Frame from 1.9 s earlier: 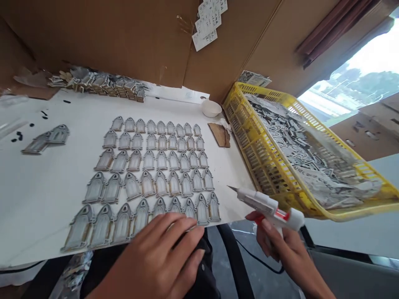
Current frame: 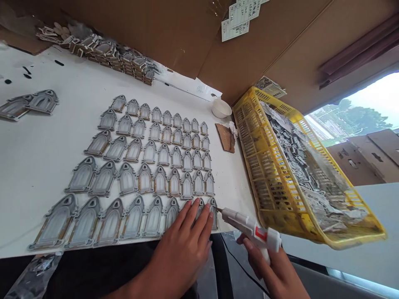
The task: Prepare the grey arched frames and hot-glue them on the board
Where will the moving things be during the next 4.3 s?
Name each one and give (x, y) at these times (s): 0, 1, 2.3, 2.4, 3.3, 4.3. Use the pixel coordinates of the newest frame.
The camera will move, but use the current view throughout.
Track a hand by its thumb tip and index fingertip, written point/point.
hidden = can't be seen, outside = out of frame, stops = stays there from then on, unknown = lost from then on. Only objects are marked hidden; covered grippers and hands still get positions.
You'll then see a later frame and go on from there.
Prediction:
white hot glue gun with red trigger: (251, 229) (266, 227) (254, 229) (255, 229) (253, 225) (238, 220)
left hand: (213, 237)/(212, 214) (212, 234)/(212, 215) (203, 229)/(212, 214) (202, 230)/(212, 214) (192, 233)/(204, 223) (196, 241)/(203, 225)
right hand: (246, 244)/(240, 237) (268, 242)/(279, 256) (253, 239)/(270, 261) (254, 239)/(272, 262) (248, 236)/(240, 232) (235, 231)/(232, 238)

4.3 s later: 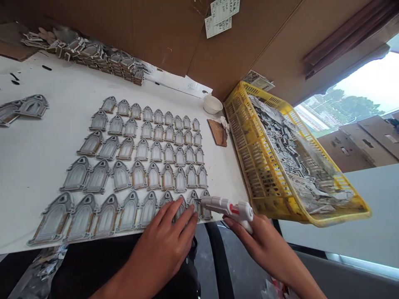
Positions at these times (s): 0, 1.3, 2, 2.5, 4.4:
white hot glue gun with red trigger: (230, 208) (231, 216) (227, 223) hidden hidden
left hand: (192, 231)/(197, 216) (189, 221)/(196, 210) (189, 221)/(197, 210) (185, 232)/(192, 222) (174, 223)/(183, 210)
right hand: (226, 218)/(226, 226) (235, 228)/(256, 244) (234, 234)/(241, 246) unknown

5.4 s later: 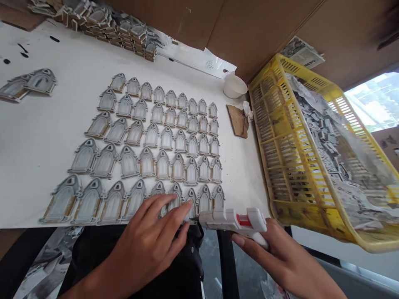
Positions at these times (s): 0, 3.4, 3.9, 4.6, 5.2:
white hot glue gun with red trigger: (234, 222) (260, 168) (253, 183) (245, 181) (244, 178)
right hand: (238, 235)/(247, 246) (247, 176)/(235, 178) (239, 191)/(226, 189) (229, 189)/(222, 188) (227, 188)/(221, 188)

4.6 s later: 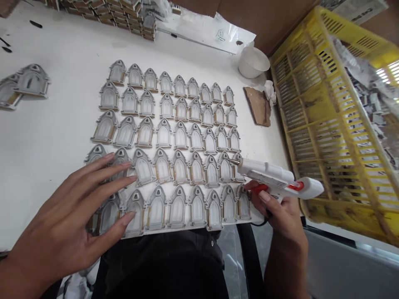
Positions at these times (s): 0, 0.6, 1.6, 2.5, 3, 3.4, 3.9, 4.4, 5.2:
white hot glue gun with red trigger: (278, 179) (276, 176) (272, 181) (269, 187) (268, 187) (270, 187) (265, 185) stops
right hand: (258, 190)/(247, 187) (256, 188)/(246, 187) (251, 191)/(241, 188) (245, 195)/(237, 189) stops

